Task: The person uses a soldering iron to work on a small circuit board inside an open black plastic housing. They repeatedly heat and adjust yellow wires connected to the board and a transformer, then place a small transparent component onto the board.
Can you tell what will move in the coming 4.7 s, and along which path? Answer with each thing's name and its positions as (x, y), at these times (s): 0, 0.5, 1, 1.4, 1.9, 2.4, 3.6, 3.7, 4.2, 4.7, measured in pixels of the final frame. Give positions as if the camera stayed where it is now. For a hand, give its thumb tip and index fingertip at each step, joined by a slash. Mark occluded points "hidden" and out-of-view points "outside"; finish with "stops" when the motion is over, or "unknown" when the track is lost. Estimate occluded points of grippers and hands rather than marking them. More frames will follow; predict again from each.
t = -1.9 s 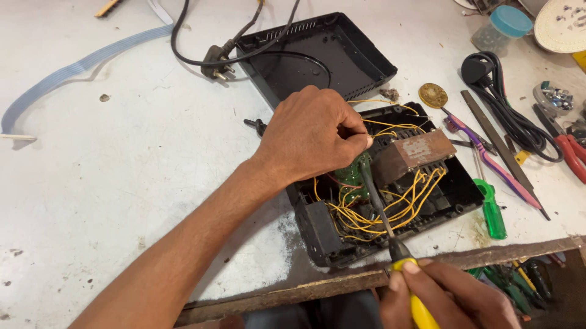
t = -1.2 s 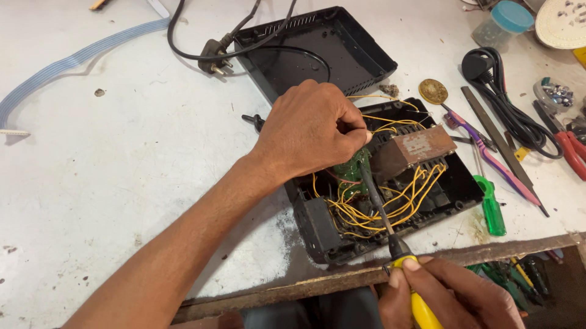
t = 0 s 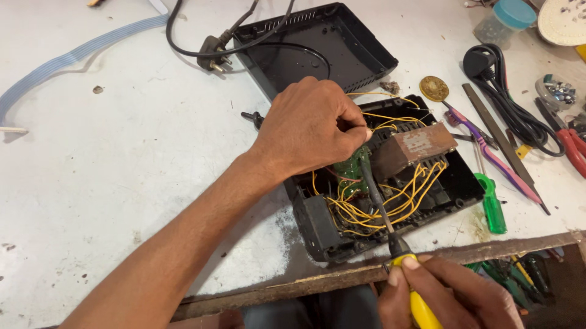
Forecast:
right hand: (400, 275)/(414, 271) (399, 270)/(413, 266) (403, 273)/(416, 270) (404, 273)/(417, 270) (402, 270)/(417, 269) (402, 270)/(417, 269) (404, 275)/(421, 269) (405, 275)/(422, 269) (404, 272)/(421, 266) (406, 268)/(426, 263)

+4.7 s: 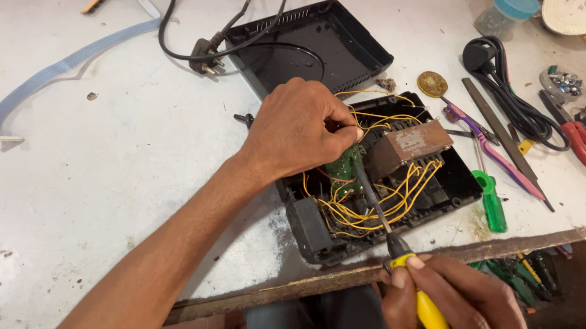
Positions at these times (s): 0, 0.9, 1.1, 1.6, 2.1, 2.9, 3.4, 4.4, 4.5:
yellow soldering iron: (399, 252) (436, 265) (421, 257) (415, 254) (420, 256) (415, 256) (428, 257) outside outside
small green circuit board: (343, 171) (347, 172) (345, 173) (345, 174) (344, 173) (345, 174) (346, 174) (251, 200) (255, 190)
left hand: (352, 133)/(354, 134) (353, 136)/(354, 136) (352, 136)/(352, 137) (351, 136)/(352, 139) (351, 136)/(351, 140) (351, 136)/(352, 139) (352, 136)/(352, 139) (253, 171)/(247, 164) (256, 160)/(253, 153)
right hand: (400, 272)/(419, 266) (460, 278)/(458, 268) (431, 279)/(444, 268) (425, 270)/(440, 263) (423, 278)/(433, 260) (425, 273)/(441, 264) (434, 280)/(441, 258) outside outside

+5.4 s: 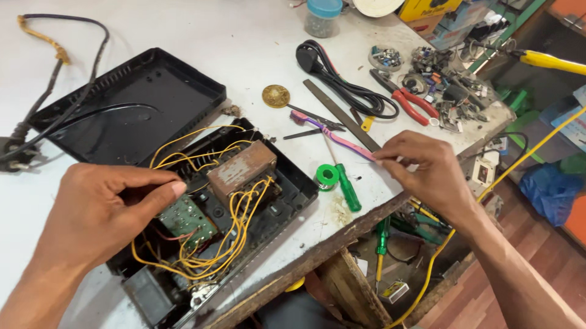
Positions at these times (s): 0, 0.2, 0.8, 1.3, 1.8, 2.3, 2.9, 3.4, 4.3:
small green circuit board: (186, 219) (185, 221) (188, 220) (187, 219) (185, 217) (188, 216) (185, 214) (188, 214) (198, 219)
left hand: (175, 189)/(173, 179) (177, 189)/(172, 182) (177, 189)/(173, 180) (181, 186)/(176, 177) (184, 183)/(175, 179) (182, 182)/(175, 176) (179, 182)/(172, 175) (183, 180)/(175, 174) (187, 187)/(189, 182)
right hand: (384, 164)/(378, 154) (362, 166)/(358, 159) (376, 175)/(369, 166) (410, 220)/(379, 193) (388, 219)/(387, 207) (401, 217)/(389, 206) (396, 210)/(390, 203) (391, 199)/(388, 193) (218, 215)/(201, 208)

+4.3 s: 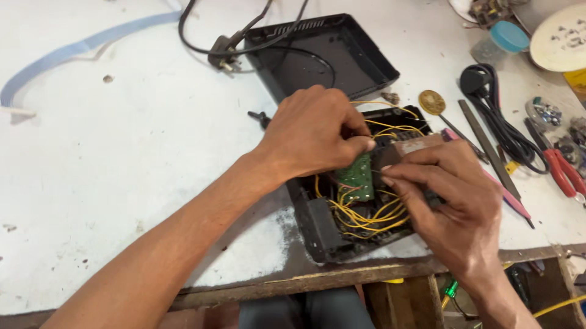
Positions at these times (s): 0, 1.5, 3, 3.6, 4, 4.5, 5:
small green circuit board: (354, 177) (362, 185) stops
left hand: (364, 144)/(361, 141) (366, 147)/(361, 152) (363, 148)/(359, 155) (362, 148)/(357, 157) (357, 145)/(350, 160) (362, 146)/(355, 155) (369, 147)/(360, 151)
right hand: (395, 182)/(391, 169) (381, 184)/(383, 173) (383, 179)/(381, 169) (382, 177)/(385, 170) (382, 181)/(384, 177) (390, 175)/(374, 167) (392, 174)/(372, 168)

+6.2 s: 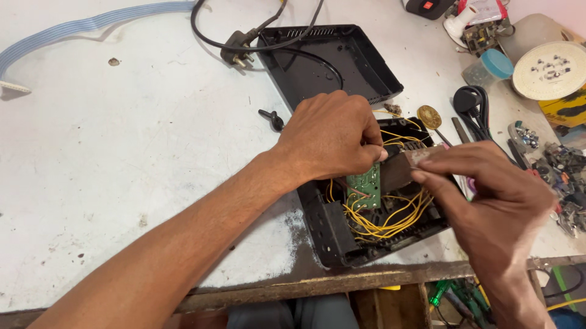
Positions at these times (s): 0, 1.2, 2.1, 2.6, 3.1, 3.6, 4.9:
tiny transparent component: (412, 167) (380, 174) (376, 170) hidden hidden hidden hidden
left hand: (376, 154)/(368, 156) (375, 153)/(367, 155) (366, 153)/(360, 156) (368, 154)/(360, 155) (365, 153)/(358, 156) stops
right hand: (427, 175)/(430, 163) (395, 179)/(394, 168) (387, 175)/(389, 165) (386, 176)/(387, 167) (383, 177)/(383, 170) (379, 177)/(377, 172) (385, 177)/(380, 171)

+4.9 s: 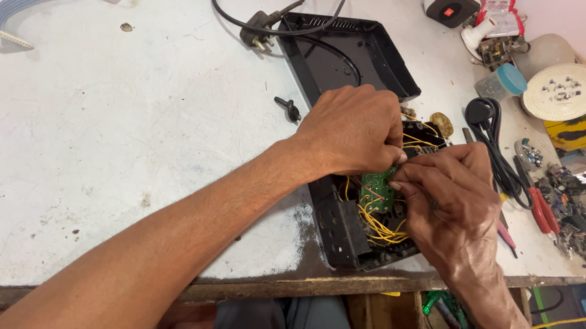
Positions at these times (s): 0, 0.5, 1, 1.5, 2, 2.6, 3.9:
small green circuit board: (376, 189) (379, 190) (381, 186) (382, 178) (386, 179) (391, 179) (392, 189)
tiny transparent component: hidden hidden (437, 178) (449, 199) (440, 194) (436, 189) (403, 184)
left hand: (390, 157)/(376, 162) (396, 159)/(379, 163) (395, 164)/(390, 155) (382, 174)/(414, 131) (382, 183)/(398, 156) (384, 176)/(400, 158) (380, 175)/(390, 168)
right hand: (402, 182)/(399, 175) (405, 181)/(406, 177) (441, 187)/(448, 176) (457, 208)/(464, 197) (455, 202)/(460, 189) (449, 194)/(454, 180) (412, 188)/(414, 165)

